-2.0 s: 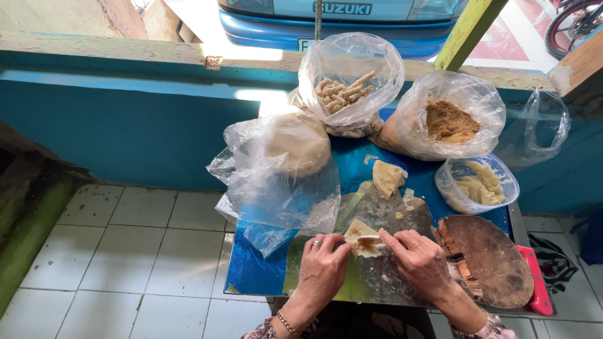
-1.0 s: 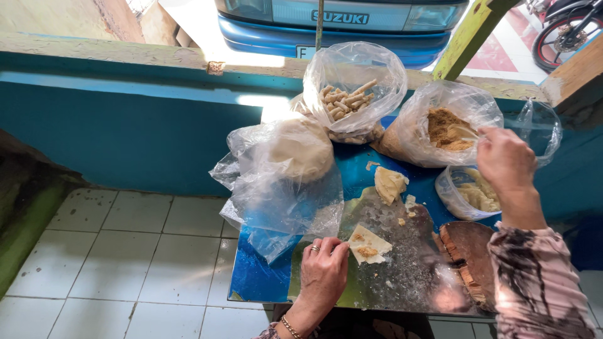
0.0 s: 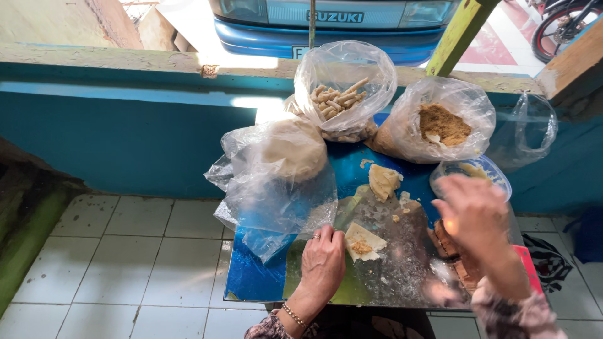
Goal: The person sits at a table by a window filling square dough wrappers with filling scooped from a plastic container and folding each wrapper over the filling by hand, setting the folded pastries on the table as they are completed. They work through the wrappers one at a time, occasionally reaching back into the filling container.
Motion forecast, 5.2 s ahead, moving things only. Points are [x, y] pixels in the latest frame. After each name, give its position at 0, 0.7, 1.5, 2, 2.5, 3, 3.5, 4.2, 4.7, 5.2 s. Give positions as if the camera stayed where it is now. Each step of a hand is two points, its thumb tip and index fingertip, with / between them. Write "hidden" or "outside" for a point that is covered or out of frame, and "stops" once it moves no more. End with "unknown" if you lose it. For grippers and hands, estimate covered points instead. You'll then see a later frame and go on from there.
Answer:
thin dough wrapper: [364, 243] [364, 243] [360, 247] [361, 245] [365, 241] [364, 241] [362, 244] [359, 239] [358, 236] [357, 232]
left hand: [338, 247]/[338, 243] [342, 243]/[341, 240] [342, 245]/[342, 241] [345, 241]/[341, 239] [348, 240]/[339, 238] [350, 241]/[346, 238] [347, 257]/[352, 247] [346, 251]/[352, 246] [351, 239]/[350, 239] [355, 249]/[353, 245]
right hand: [437, 203]/[438, 184] [449, 207]/[454, 192] [374, 242]/[353, 223] [374, 240]/[354, 226] [436, 203]/[442, 181] [385, 247]/[389, 235] [376, 245]/[379, 241] [368, 254]/[365, 242] [366, 245]/[361, 237] [366, 246]/[362, 238]

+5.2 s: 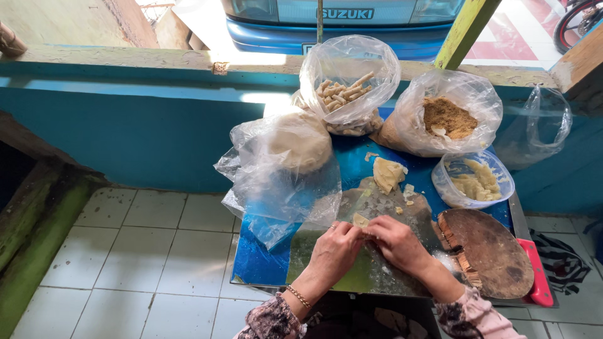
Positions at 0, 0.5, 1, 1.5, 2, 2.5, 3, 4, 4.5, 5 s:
thin dough wrapper: [362, 225] [361, 223] [357, 222] [358, 223] [360, 237] [361, 239] [359, 237] [351, 222] hidden hidden
left hand: [359, 241]/[358, 237] [360, 234]/[364, 227] [351, 230]/[354, 230] [354, 230]/[355, 230] [355, 245]/[354, 241] [359, 251]/[357, 249] [354, 248]/[355, 244] [339, 231]/[342, 220] [341, 229]/[343, 222] [350, 232]/[353, 228]
right hand: [371, 239]/[367, 231] [371, 229]/[369, 223] [361, 230]/[366, 225] [363, 238]/[364, 229] [364, 247]/[367, 242] [366, 257]/[368, 244] [365, 242]/[366, 237] [360, 230]/[354, 213] [380, 89]/[377, 64] [392, 174]/[393, 167]

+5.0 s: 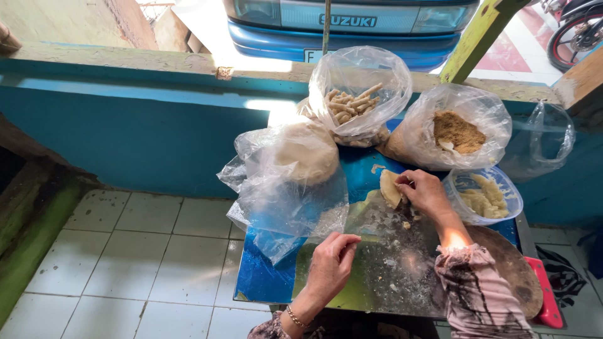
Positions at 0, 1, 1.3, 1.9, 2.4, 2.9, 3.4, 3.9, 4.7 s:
torn dough wrapper scrap: hidden hidden [388, 248] [423, 215] stops
left hand: [354, 245]/[357, 241] [358, 248]/[366, 248] [349, 254]/[359, 245] [354, 259]/[353, 258] [350, 257]/[355, 250] [354, 256]/[356, 250] [355, 257]/[358, 251] [347, 266]/[353, 257] [351, 264]/[354, 258]
right hand: [395, 185]/[396, 178] [382, 246]/[378, 235] [402, 239]/[389, 235] [379, 258]/[374, 253] [375, 256]/[377, 250] [467, 219]/[470, 209] [465, 216]/[467, 209] [392, 257]/[371, 234] [381, 248]/[378, 252]

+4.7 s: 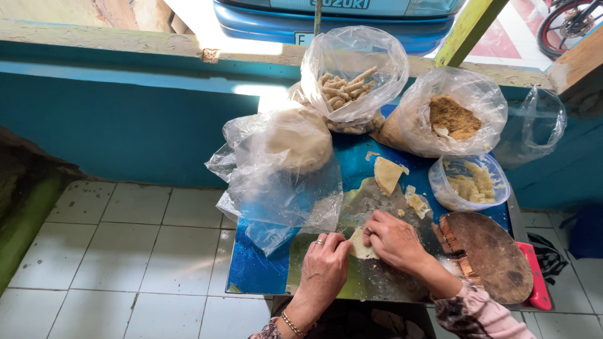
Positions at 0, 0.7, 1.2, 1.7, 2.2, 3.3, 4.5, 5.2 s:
white plastic spoon: [443, 133] [443, 133] [443, 133] [443, 133] [443, 133] [435, 118] [376, 244] [377, 241]
right hand: [374, 235]/[371, 240] [394, 253]/[377, 235] [383, 259]/[359, 239] [382, 255]/[370, 242] [453, 136]/[459, 135] [430, 117]/[432, 113] [385, 248]/[382, 237] [391, 244]/[387, 237]

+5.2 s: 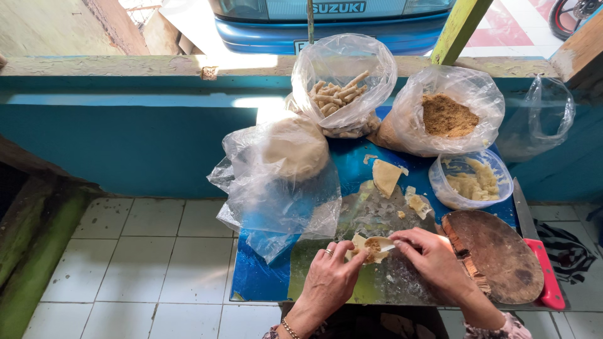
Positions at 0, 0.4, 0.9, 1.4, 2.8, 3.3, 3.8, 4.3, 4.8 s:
white plastic spoon: [382, 244] [448, 161] [443, 127] stops
left hand: [354, 268]/[362, 251] [359, 265]/[359, 251] [348, 260]/[344, 255] [351, 259]/[342, 251] [353, 261]/[355, 258] [354, 253]/[354, 253] [356, 249]/[356, 249] [356, 260]/[356, 254] [355, 251]/[353, 251]
right hand: [398, 246]/[393, 239] [468, 168]/[465, 165] [414, 194]/[414, 189] [384, 255]/[386, 242] [370, 273]/[366, 256] [373, 263]/[366, 251] [367, 250]/[369, 243] [364, 253]/[364, 248] [367, 261]/[365, 253]

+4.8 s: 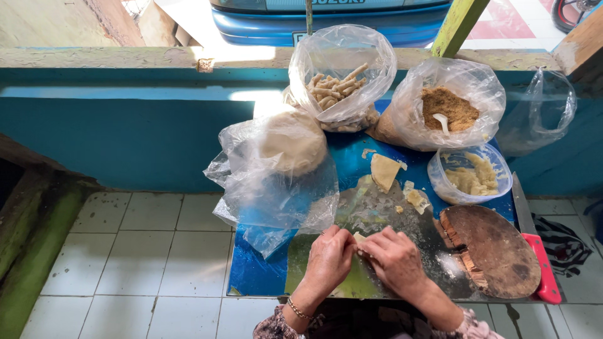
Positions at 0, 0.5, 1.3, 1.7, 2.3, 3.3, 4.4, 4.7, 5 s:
stack of dough wrappers: [383, 171] [383, 171] [383, 171] [383, 171] [383, 171] [378, 166] [378, 177] [374, 160] [321, 187]
left hand: [352, 246]/[350, 245] [353, 246]/[354, 244] [351, 239]/[353, 235] [350, 240]/[353, 235] [359, 244]/[355, 241] [397, 194]/[403, 188] [380, 172]/[372, 158] [373, 164]/[361, 156] [323, 191]/[311, 179]
right hand: [364, 255]/[363, 247] [368, 242]/[364, 232] [362, 242]/[363, 232] [369, 242]/[362, 229] [370, 246]/[367, 233] [445, 241]/[443, 230] [427, 238]/[425, 226] [416, 212]/[404, 195] [345, 191]/[349, 161]

